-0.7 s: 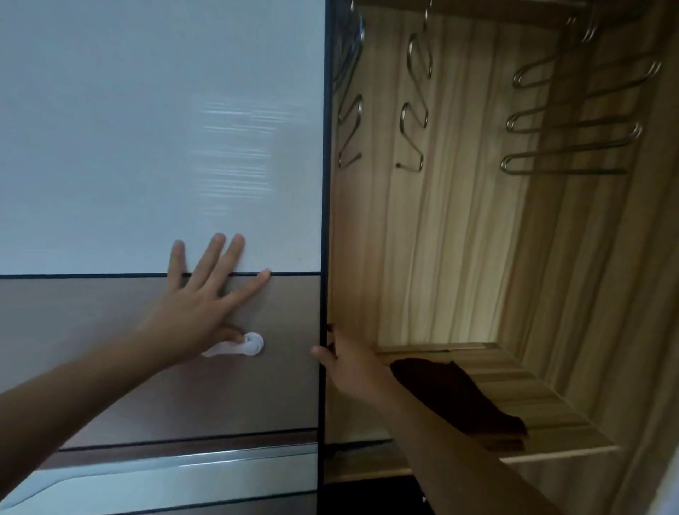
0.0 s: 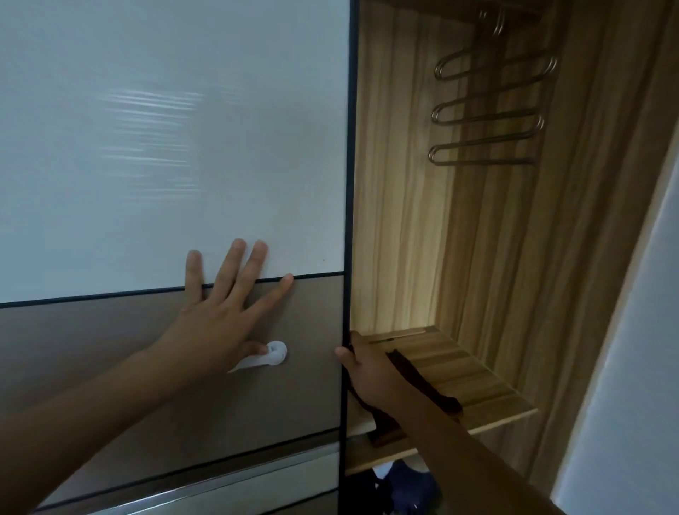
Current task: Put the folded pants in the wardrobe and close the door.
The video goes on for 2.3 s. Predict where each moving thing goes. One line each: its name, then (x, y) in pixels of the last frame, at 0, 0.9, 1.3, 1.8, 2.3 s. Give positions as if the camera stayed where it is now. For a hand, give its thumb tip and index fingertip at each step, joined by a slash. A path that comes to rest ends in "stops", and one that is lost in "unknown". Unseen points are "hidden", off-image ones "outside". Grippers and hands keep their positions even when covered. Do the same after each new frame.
white and brown sliding wardrobe door: (175, 260) (375, 253) (410, 250) (456, 244) (482, 242)
left hand: (277, 345)/(280, 275) (485, 294)/(469, 262) (479, 293)/(494, 259) (526, 279)/(542, 257) (557, 276)/(572, 254)
right hand: (338, 343)/(338, 342) (500, 342)/(494, 341) (502, 369)/(525, 337) (508, 350)/(544, 336) (538, 356)/(569, 331)

